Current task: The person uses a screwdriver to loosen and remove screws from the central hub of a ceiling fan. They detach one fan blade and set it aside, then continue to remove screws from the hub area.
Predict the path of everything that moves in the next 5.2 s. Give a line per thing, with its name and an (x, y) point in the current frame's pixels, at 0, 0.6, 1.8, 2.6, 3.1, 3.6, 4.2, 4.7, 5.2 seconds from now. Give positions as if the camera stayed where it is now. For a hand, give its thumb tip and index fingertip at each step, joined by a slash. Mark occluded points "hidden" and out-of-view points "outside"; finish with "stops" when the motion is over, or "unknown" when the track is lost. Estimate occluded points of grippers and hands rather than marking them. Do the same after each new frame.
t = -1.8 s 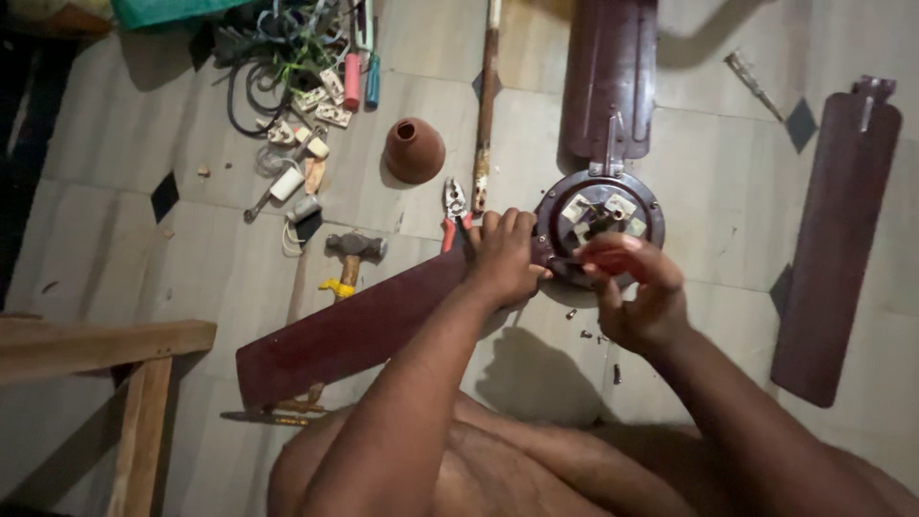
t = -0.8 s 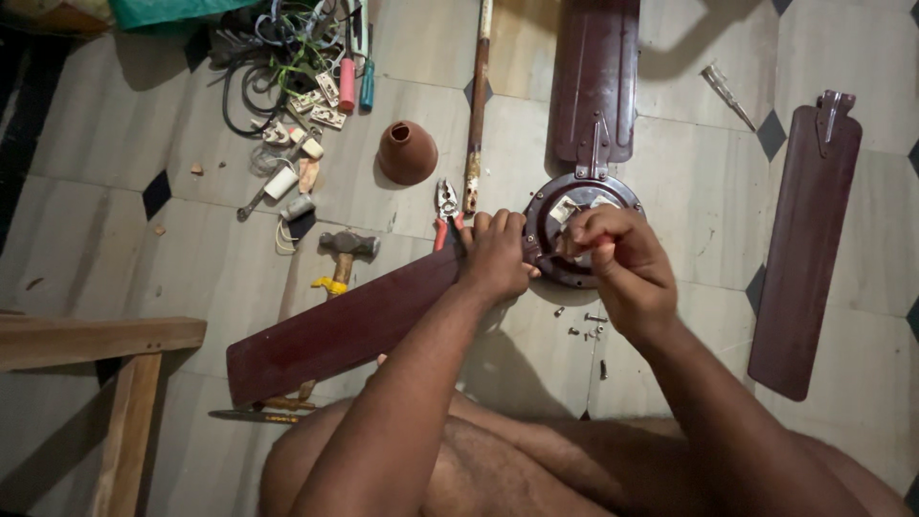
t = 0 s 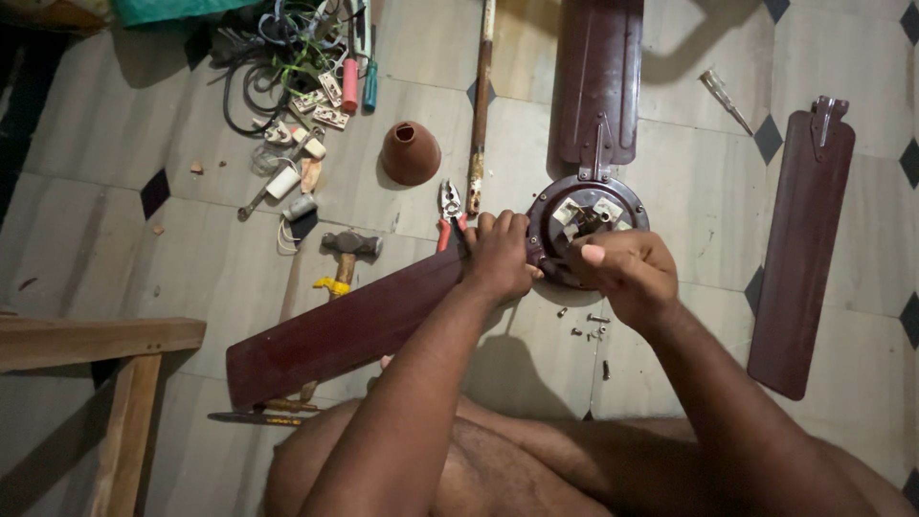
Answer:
red-handled screwdriver: (572, 253) (594, 252) (582, 251) (579, 253) (576, 254) (589, 248) (573, 253) (580, 252) (586, 251)
right hand: (600, 253)/(630, 281) (604, 225)/(632, 234) (593, 259)/(604, 254) (595, 260)/(591, 240) (584, 248)/(601, 233) (609, 256)/(611, 235) (587, 257)/(606, 234) (609, 272)/(589, 232) (594, 241)/(603, 225)

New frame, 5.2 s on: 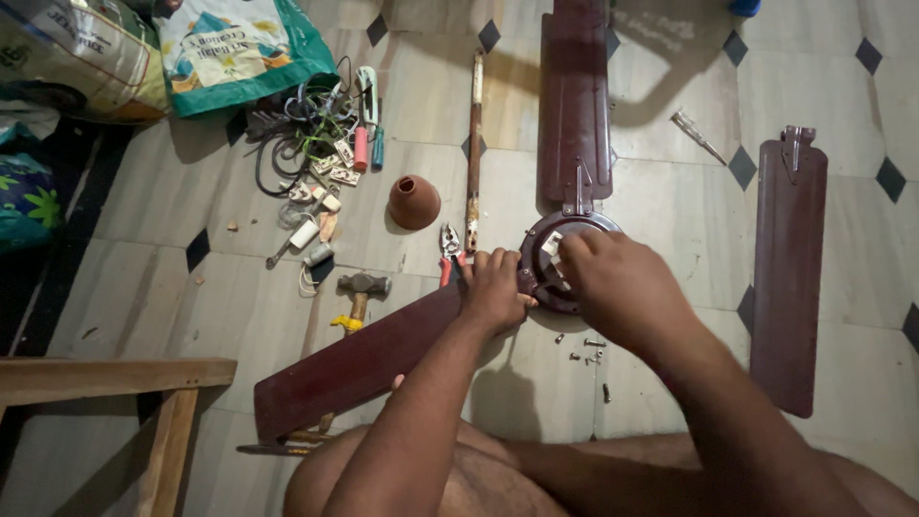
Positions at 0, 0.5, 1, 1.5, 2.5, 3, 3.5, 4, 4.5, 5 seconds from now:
right hand: (561, 269)/(568, 254) (566, 268)/(582, 252) (574, 306)/(545, 266) (559, 279)/(559, 259) (572, 267)/(573, 247) (544, 270)/(573, 254) (560, 265)/(558, 247) (549, 286)/(580, 265) (571, 275)/(572, 255) (561, 261)/(572, 249)

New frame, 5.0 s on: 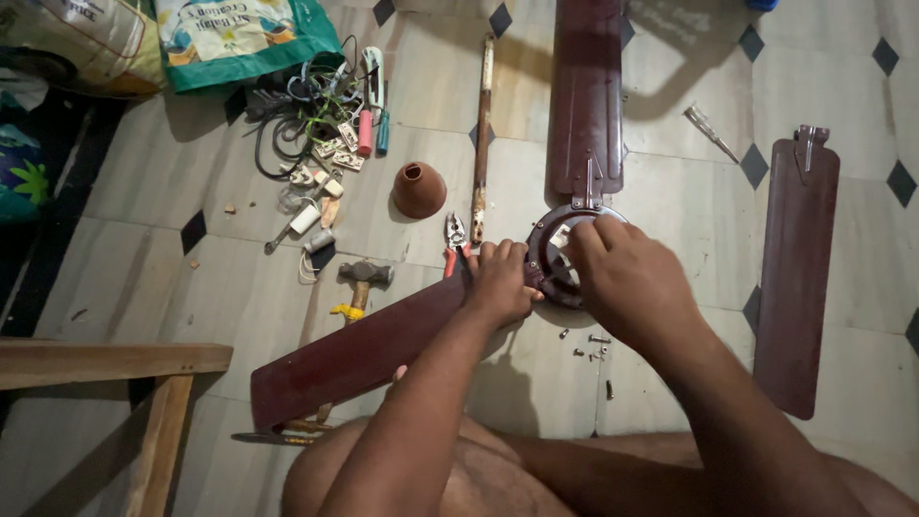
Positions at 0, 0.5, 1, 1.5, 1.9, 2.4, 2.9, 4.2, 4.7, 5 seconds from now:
right hand: (573, 257)/(585, 245) (566, 263)/(590, 249) (588, 290)/(570, 250) (594, 267)/(602, 250) (603, 289)/(579, 263) (576, 273)/(581, 261) (579, 271)/(594, 262) (567, 302)/(554, 260) (543, 299)/(586, 255) (598, 294)/(579, 259)

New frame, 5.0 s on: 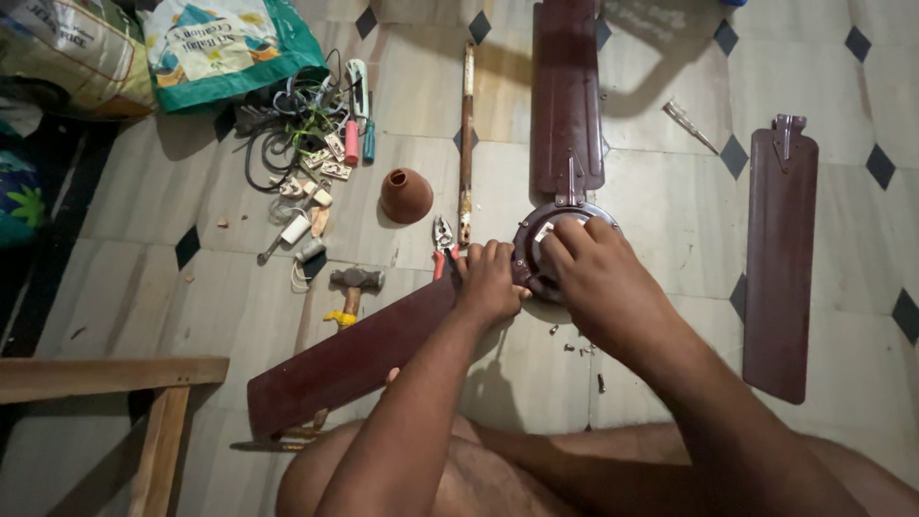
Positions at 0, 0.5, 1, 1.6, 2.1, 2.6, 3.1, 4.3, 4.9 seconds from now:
red-handled screwdriver: (540, 266) (533, 267) (548, 242) (544, 261) (553, 247) (547, 251) (548, 248) (556, 241) (547, 259)
right hand: (580, 287)/(560, 253) (529, 274)/(528, 247) (543, 256)/(526, 224) (543, 262)/(529, 242) (560, 243)/(539, 228) (530, 267)/(533, 250) (531, 265)/(516, 241) (541, 245)/(544, 217) (538, 257)/(538, 244)

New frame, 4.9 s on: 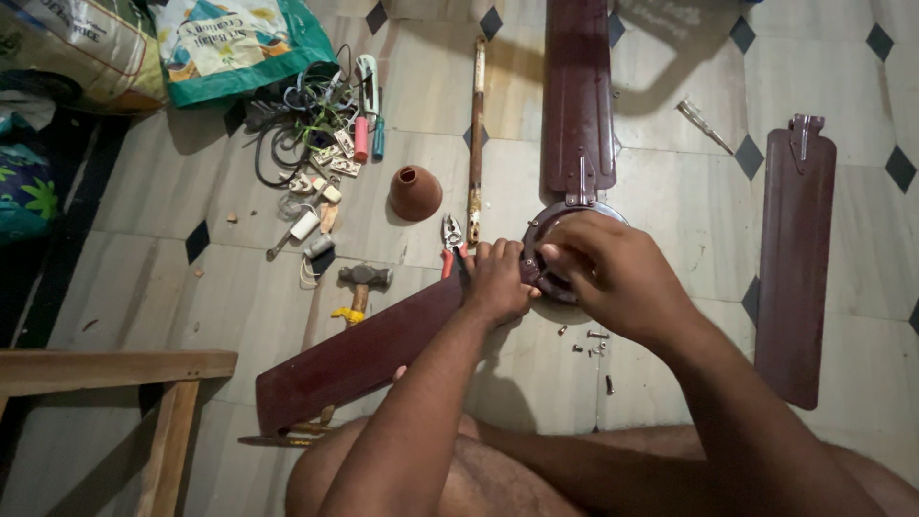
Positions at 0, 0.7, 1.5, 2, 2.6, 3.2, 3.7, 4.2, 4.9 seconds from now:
right hand: (549, 256)/(549, 243) (578, 281)/(565, 257) (579, 269)/(578, 249) (568, 270)/(587, 250) (561, 277)/(570, 241) (551, 279)/(572, 260) (568, 266)/(589, 266) (577, 254)/(598, 252) (587, 264)/(569, 237)

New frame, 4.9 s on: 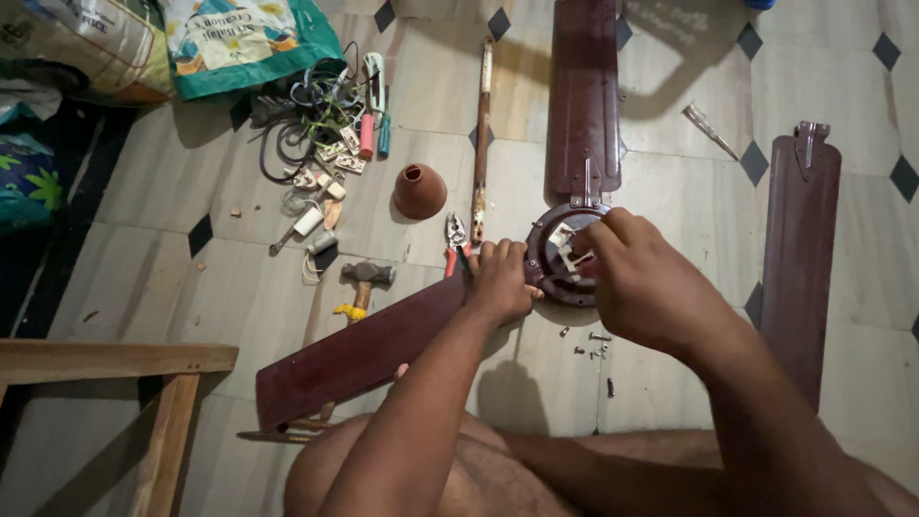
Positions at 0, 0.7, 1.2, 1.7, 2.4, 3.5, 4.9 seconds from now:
red-handled screwdriver: (580, 260) (566, 258) (554, 273) (561, 267) (565, 263) (549, 273) (564, 266)
right hand: (594, 268)/(576, 240) (573, 263)/(592, 255) (573, 285)/(573, 256) (578, 273)/(573, 244) (570, 257)/(589, 251) (587, 294)/(560, 262) (563, 269)/(578, 245)

